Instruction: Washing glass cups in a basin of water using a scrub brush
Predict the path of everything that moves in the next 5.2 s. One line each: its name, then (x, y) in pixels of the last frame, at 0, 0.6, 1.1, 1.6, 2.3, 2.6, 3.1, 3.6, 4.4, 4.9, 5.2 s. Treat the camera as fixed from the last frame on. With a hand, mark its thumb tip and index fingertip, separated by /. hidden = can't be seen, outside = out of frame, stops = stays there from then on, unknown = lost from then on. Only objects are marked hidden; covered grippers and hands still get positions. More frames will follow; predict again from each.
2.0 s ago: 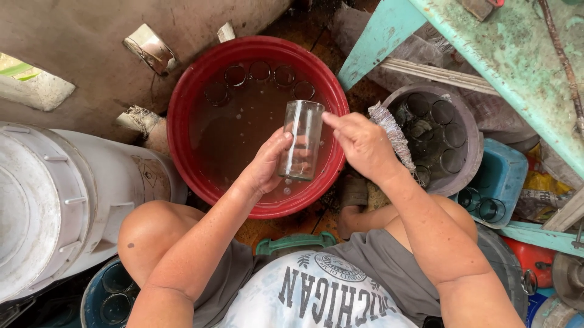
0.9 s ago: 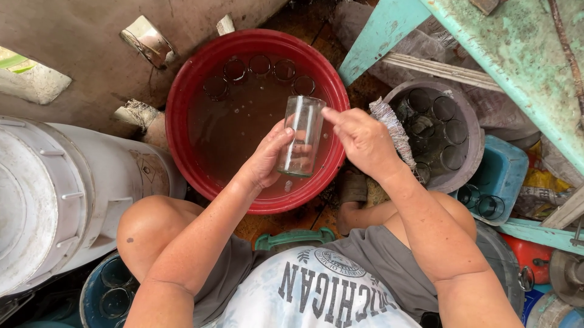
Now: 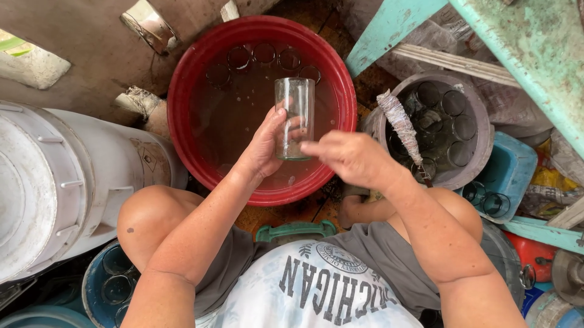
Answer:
clear glass cup: (295, 118) (296, 117) (295, 117) (298, 115) (296, 114) (296, 114) (302, 119) (305, 125) (306, 123) (306, 122) (305, 118)
left hand: (283, 110)/(289, 100) (280, 111)/(292, 100) (282, 109)/(290, 102) (285, 110)/(291, 100) (279, 107)/(288, 100) (280, 108)/(287, 100) (288, 114)/(292, 99) (292, 117)/(299, 105) (289, 116)/(300, 104) (290, 115)/(300, 103) (291, 115)/(297, 99)
right hand: (323, 151)/(300, 148) (326, 146)/(303, 139) (326, 146)/(306, 145) (334, 135)/(310, 128) (323, 153)/(301, 149) (328, 145)/(306, 141) (330, 131)/(309, 127) (345, 114)/(329, 100) (346, 114)/(335, 100) (341, 122)/(326, 108) (337, 129)/(320, 116)

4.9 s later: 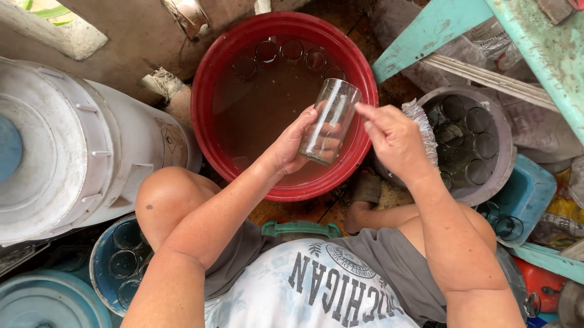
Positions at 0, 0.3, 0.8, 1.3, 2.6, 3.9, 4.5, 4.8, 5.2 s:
clear glass cup: (329, 121) (330, 118) (331, 118) (329, 117) (323, 102) (283, 126) (274, 137) (271, 138) (275, 142)
cloth-wrapped scrub brush: (426, 135) (426, 135) (426, 135) (426, 135) (428, 130) (354, 153) (340, 152) (341, 155) (340, 159)
left hand: (316, 113)/(325, 102) (317, 113)/(323, 98) (315, 110)/(326, 101) (319, 111)/(327, 101) (310, 99)/(316, 87) (293, 134)/(279, 118) (273, 157)/(258, 127) (274, 157)/(256, 130) (278, 161)/(264, 139)
right hand: (367, 125)/(354, 109) (362, 132)/(347, 116) (356, 135)/(336, 128) (355, 123)/(343, 110) (432, 160)/(457, 152) (378, 171)/(381, 168) (362, 165)/(368, 163) (363, 168)/(369, 166) (360, 172)/(369, 171)

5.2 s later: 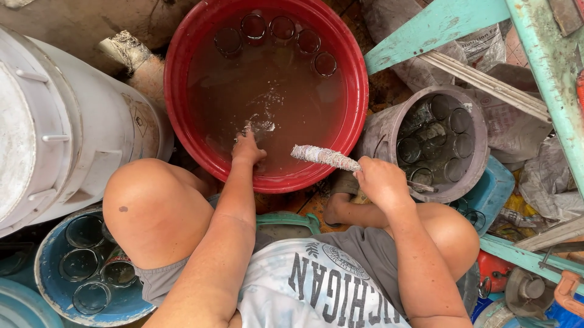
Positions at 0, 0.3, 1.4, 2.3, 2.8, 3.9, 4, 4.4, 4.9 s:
clear glass cup: (260, 133) (262, 132) (273, 127) (280, 82) (267, 62) (314, 81) (308, 100) (310, 88) (306, 92)
cloth-wrapped scrub brush: (333, 159) (332, 161) (350, 109) (426, 65) (407, 72) (357, 112) (372, 104) (358, 108) (362, 106)
left hand: (263, 154)/(247, 129) (268, 159)/(255, 131) (273, 141)/(267, 118) (275, 63)/(233, 4) (236, 26)/(248, 19) (318, 123)/(322, 64) (320, 128)/(326, 72) (313, 124)/(324, 69) (311, 123)/(318, 68)
right hand: (357, 174)/(365, 173) (356, 176)/(364, 176) (371, 145)/(372, 137) (418, 126)/(395, 104) (398, 116)/(395, 105) (388, 135)/(391, 103) (398, 124)/(405, 98) (378, 123)/(390, 103) (387, 127)/(384, 102)

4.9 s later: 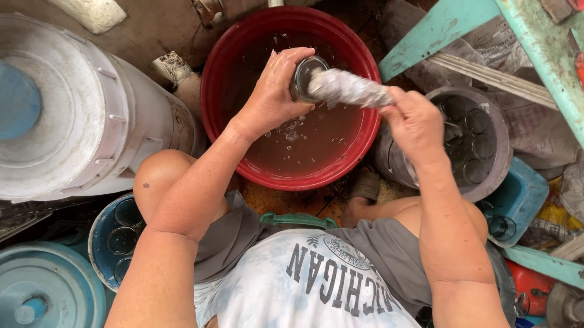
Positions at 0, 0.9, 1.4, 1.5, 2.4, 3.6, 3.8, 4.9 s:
clear glass cup: (306, 77) (313, 85) (288, 50) (298, 58) (312, 75) (325, 72) (323, 78) (319, 76)
cloth-wrapped scrub brush: (359, 91) (317, 150) (376, 79) (365, 84) (368, 78) (346, 102) (367, 99) (376, 84)
left hand: (312, 106)/(314, 55) (317, 112)/(323, 56) (296, 76)/(286, 21) (307, 85)/(301, 32) (321, 99)/(321, 47) (330, 110)/(327, 53) (332, 111)/(328, 57) (329, 106)/(326, 53)
right hand: (381, 109)/(382, 89) (335, 150)/(334, 145) (394, 100)/(405, 86) (385, 105)/(393, 91) (388, 98)/(397, 85) (368, 116)/(374, 99) (387, 109)/(391, 91) (397, 98)/(398, 91)

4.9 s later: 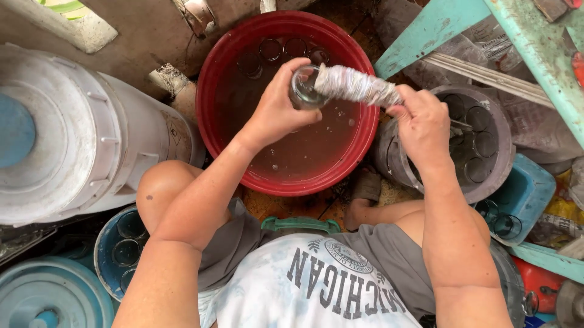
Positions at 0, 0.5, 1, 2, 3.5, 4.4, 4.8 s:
clear glass cup: (307, 87) (283, 86) (282, 86) (288, 87) (310, 121) (293, 89) (289, 89)
cloth-wrapped scrub brush: (367, 89) (360, 106) (318, 130) (332, 113) (319, 102) (315, 134) (334, 117)
left hand: (318, 116)/(312, 63) (264, 58)/(272, 54) (264, 57)/(273, 59) (270, 59)/(281, 58) (290, 77)/(313, 88) (274, 56)/(294, 59) (260, 57)/(290, 57)
right hand: (389, 102)/(390, 95) (379, 119)/(383, 105) (336, 137)/(334, 123) (352, 122)/(345, 110) (343, 108)/(342, 102) (338, 136)/(339, 123) (359, 124)/(352, 113)

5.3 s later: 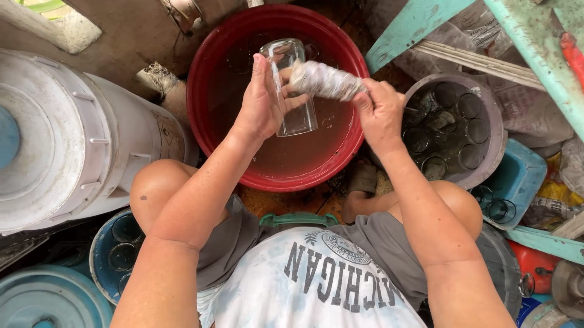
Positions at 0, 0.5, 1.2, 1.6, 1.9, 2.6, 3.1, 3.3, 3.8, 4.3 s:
clear glass cup: (287, 90) (302, 91) (278, 77) (275, 77) (272, 78) (280, 79) (300, 91) (300, 103) (301, 102) (287, 79)
cloth-wrapped scrub brush: (338, 84) (304, 108) (330, 102) (324, 114) (330, 102) (337, 86) (307, 109) (338, 66) (337, 73) (325, 118)
left hand: (256, 54)/(288, 49) (280, 65)/(305, 67) (240, 46)/(277, 42) (231, 48)/(272, 41) (238, 50)/(272, 47) (246, 48)/(275, 47) (272, 63)/(299, 63) (277, 66)/(305, 68) (282, 67)/(308, 69) (262, 55)/(285, 51)
right hand: (358, 98)/(354, 84) (325, 117)/(327, 92) (353, 112)/(353, 97) (347, 123)/(345, 111) (350, 114)/(347, 101) (356, 101)/(357, 86) (330, 118)/(328, 107) (357, 85)/(353, 74) (361, 90)/(361, 84) (351, 125)/(353, 112)

